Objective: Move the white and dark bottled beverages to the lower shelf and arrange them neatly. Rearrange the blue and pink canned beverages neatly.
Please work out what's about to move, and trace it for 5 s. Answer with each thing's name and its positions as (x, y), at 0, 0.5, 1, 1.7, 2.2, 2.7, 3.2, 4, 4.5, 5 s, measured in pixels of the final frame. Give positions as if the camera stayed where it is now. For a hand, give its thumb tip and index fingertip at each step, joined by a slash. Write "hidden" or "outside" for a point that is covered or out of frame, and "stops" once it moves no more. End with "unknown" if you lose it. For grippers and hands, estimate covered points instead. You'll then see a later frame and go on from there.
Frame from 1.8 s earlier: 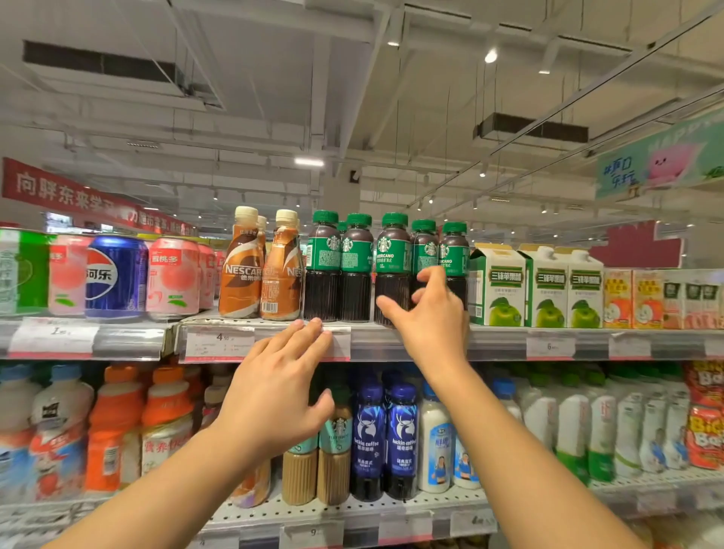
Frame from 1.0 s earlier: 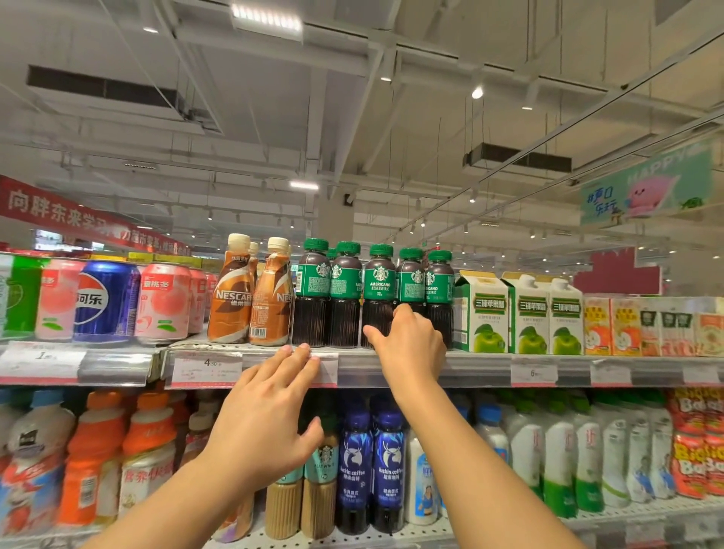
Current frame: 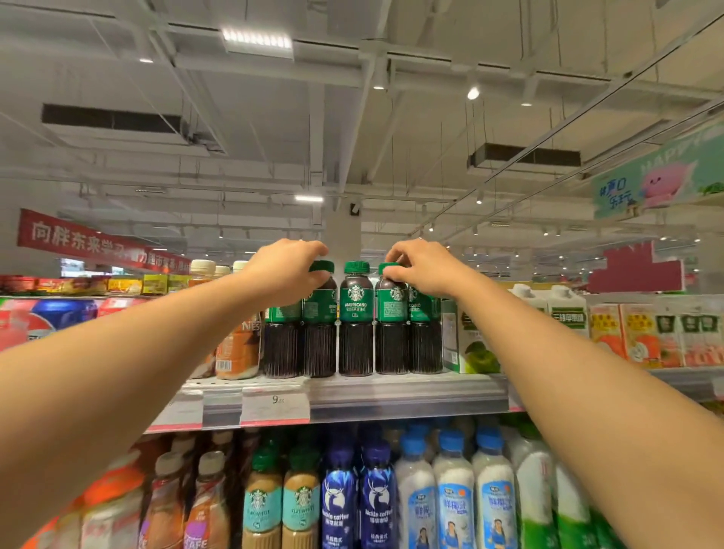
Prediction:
blue Pepsi can: (61, 314) (61, 314) (61, 314) (61, 314) (61, 314) (61, 314) (61, 314) (48, 342) (49, 341) (39, 343)
left hand: (327, 271)/(325, 249) (327, 270)/(324, 262) (311, 353)/(309, 328) outside unknown
right hand: (383, 270)/(387, 263) (381, 273)/(389, 266) (339, 344)/(339, 325) outside outside outside outside (13, 346)/(47, 302) (30, 332)/(48, 299) (8, 333)/(17, 303)

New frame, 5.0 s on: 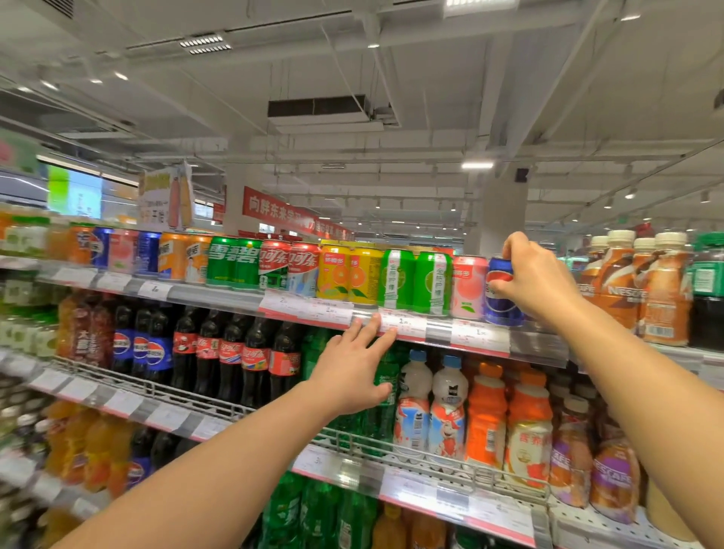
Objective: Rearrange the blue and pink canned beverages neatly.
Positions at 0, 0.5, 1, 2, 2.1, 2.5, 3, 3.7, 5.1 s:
blue Pepsi can: (503, 292) (498, 290) (444, 288) (228, 272) (212, 270) (192, 278) (163, 267) (109, 231) (84, 228)
pink peach drink can: (122, 251) (122, 251) (122, 251) (122, 251) (122, 251) (122, 251) (122, 251) (122, 251) (41, 220)
left hand: (391, 382)/(395, 324) (389, 383)/(394, 324) (376, 376)/(381, 328) (131, 301)/(140, 284) (121, 294)/(130, 280) (89, 287)/(98, 274) (69, 271)/(78, 252) (126, 242)/(130, 216) (57, 230)/(29, 186)
right hand: (489, 282)/(507, 261) (485, 282)/(496, 262) (433, 284)/(459, 259) (221, 254)/(253, 244) (203, 254)/(237, 245) (186, 262)/(214, 252) (156, 251)/(184, 234) (106, 222)/(125, 205) (84, 224)/(93, 202)

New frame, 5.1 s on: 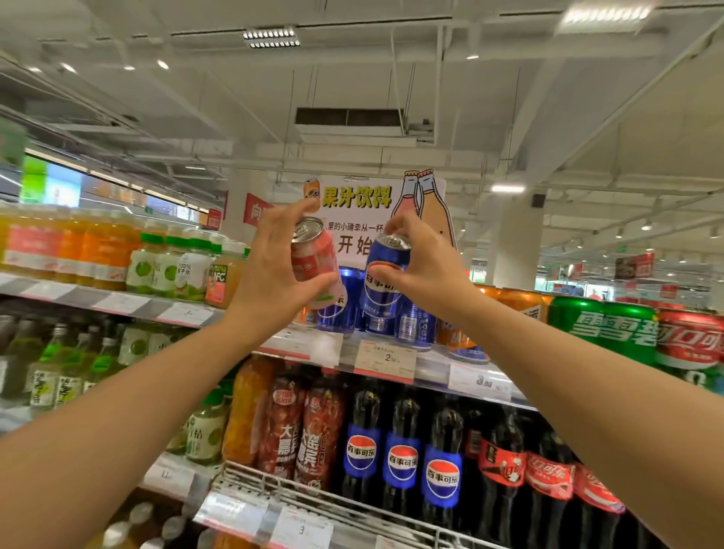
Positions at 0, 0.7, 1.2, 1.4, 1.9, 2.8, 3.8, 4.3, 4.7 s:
blue Pepsi can: (385, 277) (375, 304) (379, 311) (379, 311) (379, 311) (379, 311) hidden hidden hidden
pink peach drink can: (316, 263) (301, 276) (316, 282) (319, 283) (314, 285) (429, 290) outside outside outside
blue Pepsi can: (416, 320) (416, 320) (417, 312) (417, 313) (418, 312) (435, 321) (435, 321) hidden hidden
left hand: (336, 280)/(315, 204) (323, 291)/(299, 213) (335, 297)/(315, 218) (338, 296)/(320, 219) (333, 298)/(314, 221) (451, 290)/(421, 208) outside outside outside
right hand: (371, 269)/(387, 233) (360, 289)/(379, 265) (402, 294)/(406, 273) (402, 299)/(411, 274) (421, 293)/(399, 267) (469, 299)/(456, 269) outside outside outside

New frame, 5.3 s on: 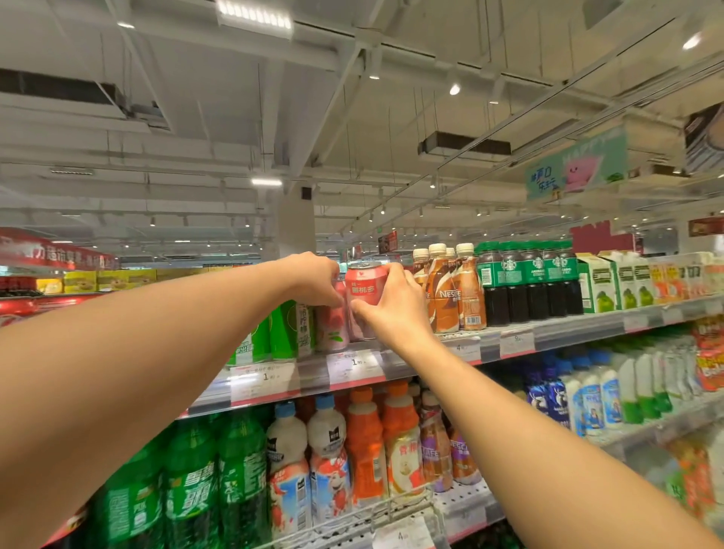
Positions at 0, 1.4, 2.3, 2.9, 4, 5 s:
pink peach drink can: (369, 299) (369, 313) (373, 313) (372, 312) (374, 313) (366, 312)
left hand: (341, 302)/(332, 283) (341, 308)/(337, 277) (381, 305)/(359, 272) (379, 301)/(354, 280) (381, 306)/(366, 293) (363, 307)/(353, 283)
right hand: (353, 301)/(381, 277) (361, 314)/(380, 271) (391, 300)/(394, 274) (394, 297)/(395, 275) (390, 314)/(391, 276) (390, 317)/(399, 269)

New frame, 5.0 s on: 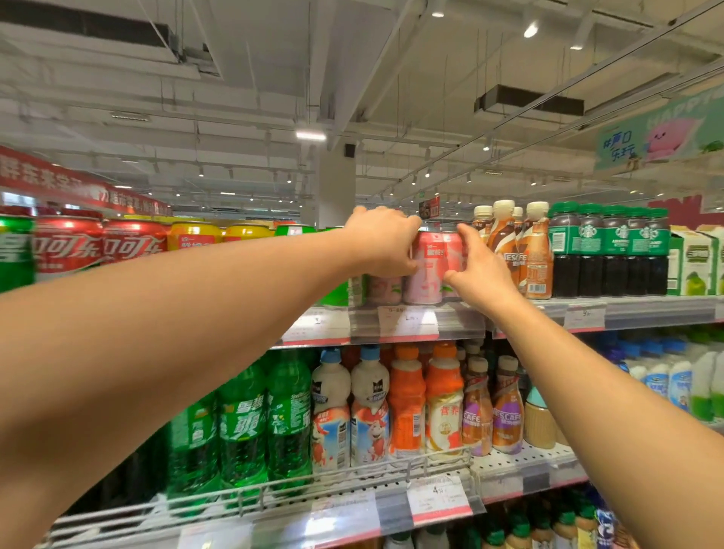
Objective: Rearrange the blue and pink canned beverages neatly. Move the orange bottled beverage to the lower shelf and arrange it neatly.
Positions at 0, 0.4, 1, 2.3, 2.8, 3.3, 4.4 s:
left hand: (420, 261)/(411, 234) (367, 271)/(377, 240) (48, 456)/(69, 419) outside outside outside/(276, 535) outside/(273, 541)
right hand: (445, 276)/(460, 224) (419, 279)/(421, 251) (199, 436)/(204, 417) outside outside outside/(379, 539) outside/(370, 535)

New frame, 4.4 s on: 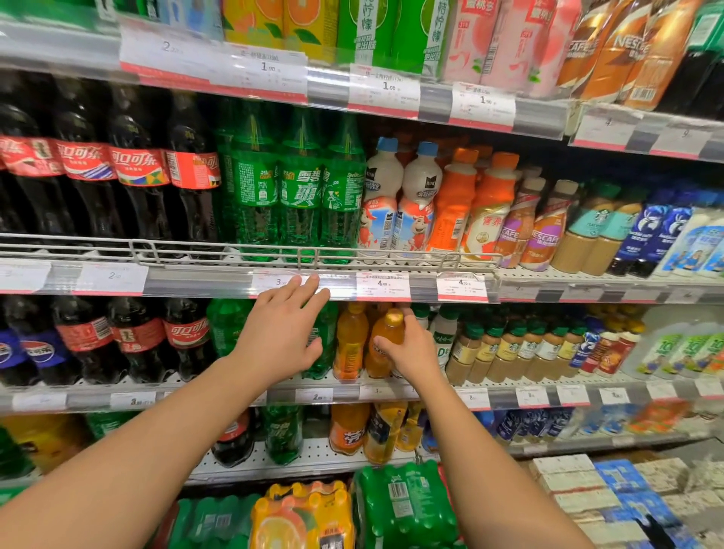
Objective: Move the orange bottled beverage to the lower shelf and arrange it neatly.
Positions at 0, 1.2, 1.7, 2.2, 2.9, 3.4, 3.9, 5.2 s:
orange soda bottle: (385, 343) (411, 370) (419, 366) (394, 344) (381, 344) (357, 342) (298, 350) hidden
orange juice bottle with yellow cap: (351, 341) (351, 341) (357, 343) (337, 353) (235, 378) (77, 396) outside outside
left hand: (322, 340)/(326, 288) (349, 363)/(358, 332) (376, 325)/(358, 312) (344, 347)/(340, 327) (233, 355)/(230, 336) (58, 352)/(50, 342) outside outside
right hand: (374, 336)/(398, 308) (403, 371)/(418, 347) (409, 375)/(422, 346) (383, 339)/(397, 322) (385, 320)/(392, 333) (350, 337)/(367, 320) (118, 389)/(124, 373) outside

